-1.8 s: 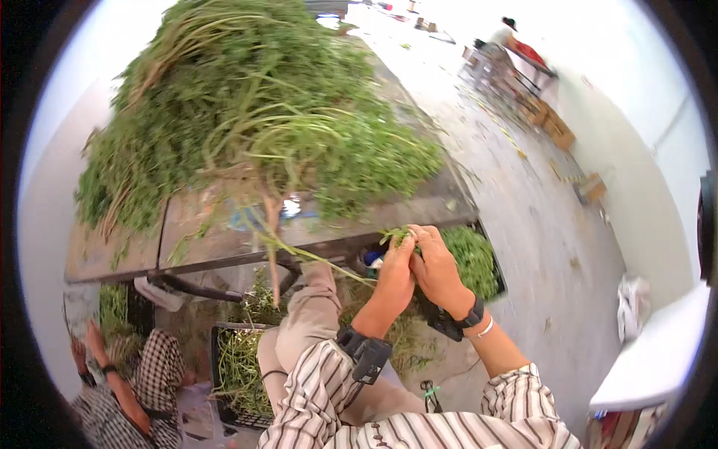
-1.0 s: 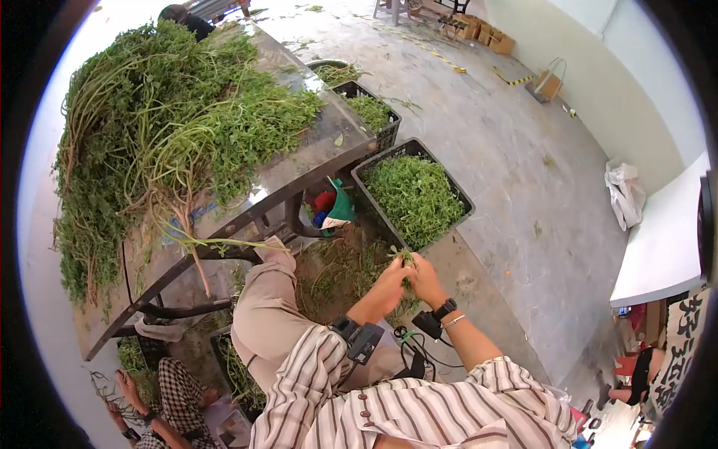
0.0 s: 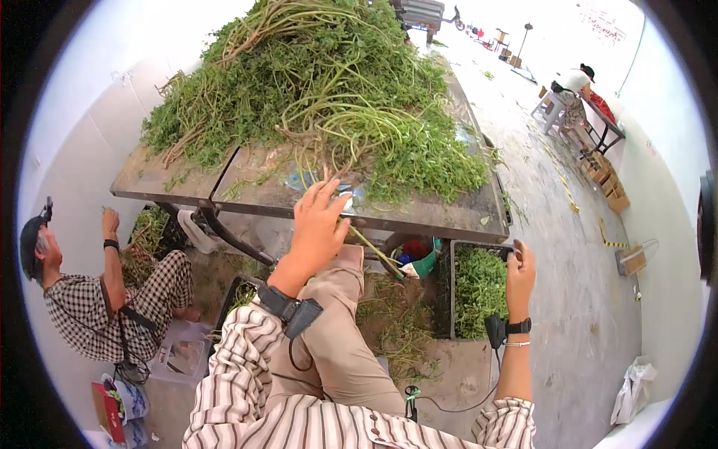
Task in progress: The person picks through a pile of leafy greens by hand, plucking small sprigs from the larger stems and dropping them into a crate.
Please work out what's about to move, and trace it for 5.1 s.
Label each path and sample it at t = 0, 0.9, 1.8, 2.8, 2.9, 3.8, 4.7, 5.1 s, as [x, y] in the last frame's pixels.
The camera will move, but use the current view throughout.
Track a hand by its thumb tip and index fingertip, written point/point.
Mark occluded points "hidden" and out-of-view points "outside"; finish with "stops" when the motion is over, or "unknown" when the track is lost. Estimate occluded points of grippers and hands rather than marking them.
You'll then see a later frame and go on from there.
large leafy plant with pinkish root: [381, 146] [357, 149] [336, 144] [327, 138] [327, 138] [339, 143] [329, 141] [331, 139]
left hand: [342, 222]/[347, 194] [276, 175]/[277, 154] [362, 207]/[356, 160] [398, 153]/[407, 142] [397, 150]/[407, 140] [365, 162]/[372, 148] [354, 163]/[362, 154] [353, 165]/[361, 156]
right hand: [513, 258]/[517, 243] [419, 200]/[422, 168] [377, 207]/[382, 178] [417, 145]/[417, 134] [412, 149]/[414, 137] [396, 135]/[401, 135] [411, 140]/[408, 143] [421, 147]/[413, 151]

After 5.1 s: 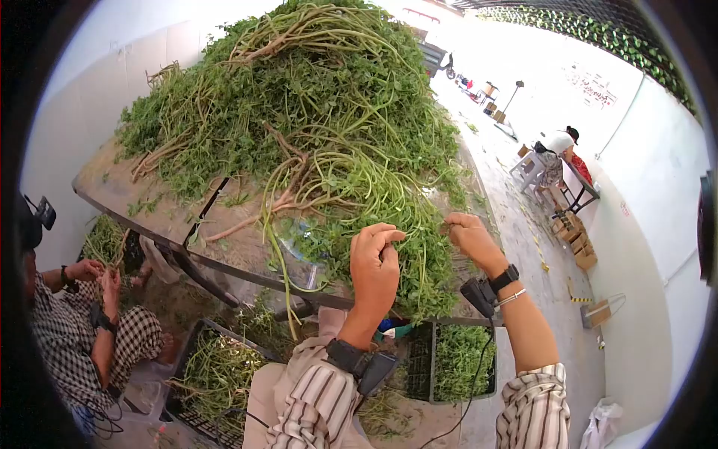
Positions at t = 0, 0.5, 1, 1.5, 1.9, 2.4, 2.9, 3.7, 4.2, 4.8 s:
left hand: [389, 246]/[400, 238] [389, 246]/[401, 239] [390, 245]/[400, 239] [391, 246]/[402, 241] [389, 247]/[400, 240] [388, 249]/[399, 242] [373, 249]/[385, 241] [375, 250]/[388, 246] stops
right hand: [455, 229]/[445, 232] [444, 212]/[441, 213] [425, 202]/[422, 198] [431, 193]/[425, 189] [436, 189]/[430, 184] [414, 203]/[420, 207] [429, 191]/[437, 201] [451, 215]/[446, 223] [449, 220]/[444, 223] [458, 237]/[459, 240]

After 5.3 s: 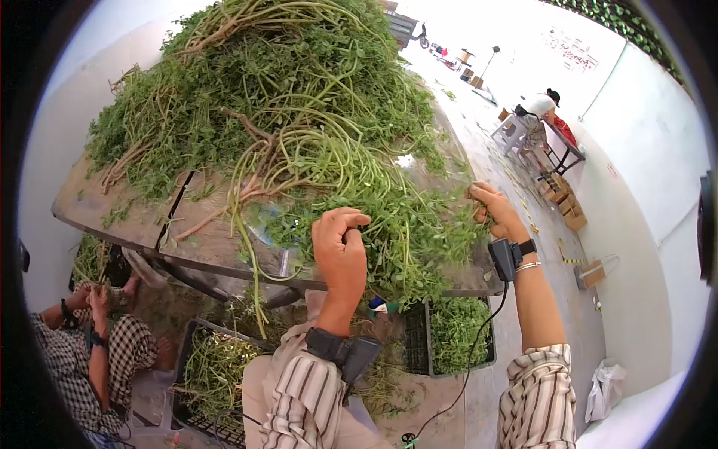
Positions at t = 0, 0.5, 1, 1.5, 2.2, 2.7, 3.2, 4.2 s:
leafy sprig with green stalk: [462, 216] [486, 210] [478, 229] [468, 366] [448, 361] [443, 362] [441, 367] hidden
left hand: [352, 228]/[364, 224] [354, 229]/[366, 225] [439, 245]/[429, 214] [471, 348]/[473, 348] [440, 348]/[444, 353] [432, 341]/[436, 350] [445, 362]/[442, 373] [480, 287]/[497, 267]
right hand: [472, 187]/[466, 187] [493, 191]/[485, 188] [486, 237]/[482, 234] [472, 377]/[468, 378] [493, 359]/[487, 359] [468, 360]/[456, 352] [448, 371]/[445, 366] [398, 385]/[396, 380]

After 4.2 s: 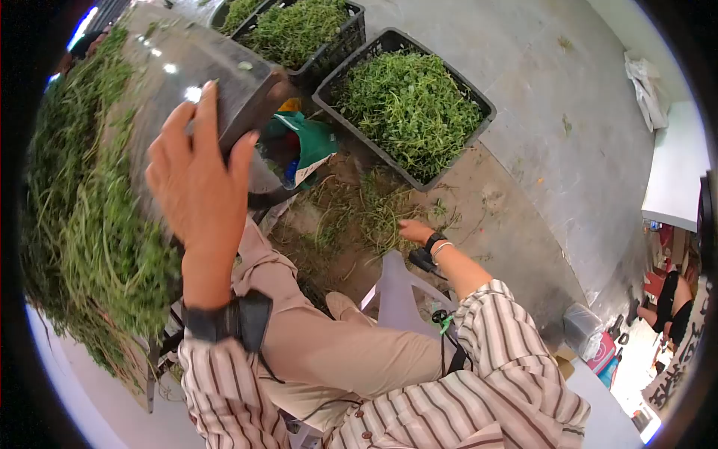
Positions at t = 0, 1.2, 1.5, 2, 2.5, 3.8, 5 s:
long-stemmed leafy sprig: hidden hidden hidden hidden hidden [45, 179] [127, 325]
left hand: [241, 135]/[213, 86] [252, 122]/[210, 78] [244, 136]/[214, 78] [328, 254]/[297, 218] [185, 322]/[141, 315] [131, 320]/[113, 315] [117, 322]/[105, 292]
right hand: [399, 231]/[396, 223] [383, 242]/[380, 241] [407, 222]/[401, 227] [458, 152]/[449, 134] [366, 170]/[346, 154] [38, 172]/[44, 167] [128, 325]/[117, 315]

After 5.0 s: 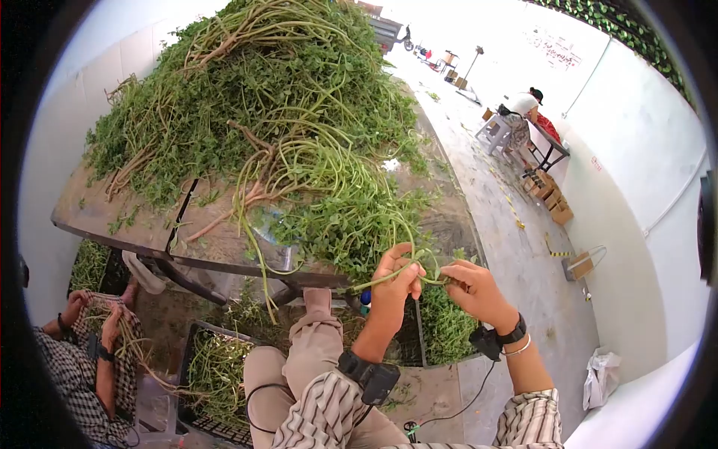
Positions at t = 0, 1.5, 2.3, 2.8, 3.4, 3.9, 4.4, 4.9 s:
long-stemmed leafy sprig: [438, 278] [482, 282] [461, 312] [459, 310] hidden hidden hidden hidden
left hand: [412, 264]/[412, 246] [456, 295]/[460, 290] [454, 294]/[457, 289] [462, 308]/[464, 306] [440, 340]/[447, 327] [446, 349]/[445, 344] [449, 354]/[446, 350] [453, 356]/[449, 353]
right hand: [454, 283]/[448, 273] [483, 290]/[489, 291] [466, 321]/[461, 310] [465, 324]/[459, 325] [492, 305]/[489, 304] [485, 241]/[481, 240] [401, 185]/[404, 196] [413, 170]/[415, 174]

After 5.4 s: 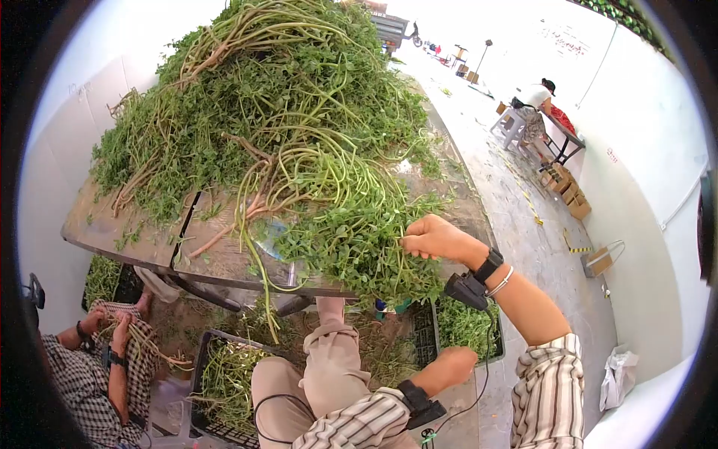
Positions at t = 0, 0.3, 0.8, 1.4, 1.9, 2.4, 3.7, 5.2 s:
thin leafy sprig: [406, 249] [440, 225] [449, 232] [451, 217] hidden hidden hidden hidden
short leafy sprig: hidden hidden hidden hidden hidden hidden [416, 246] [428, 267]
left hand: [467, 370]/[462, 367] [471, 360]/[466, 355] [472, 311]/[472, 306] [455, 286]/[461, 281] [457, 289]/[463, 284] [461, 293]/[467, 289] [405, 250]/[419, 239] [399, 251]/[399, 241]
right hand: [408, 241]/[415, 252] [447, 211]/[449, 222] [456, 218]/[460, 227] [463, 200]/[459, 208] [465, 191]/[462, 190] [427, 216]/[442, 221] [417, 270]/[415, 270] [417, 249]/[426, 246]

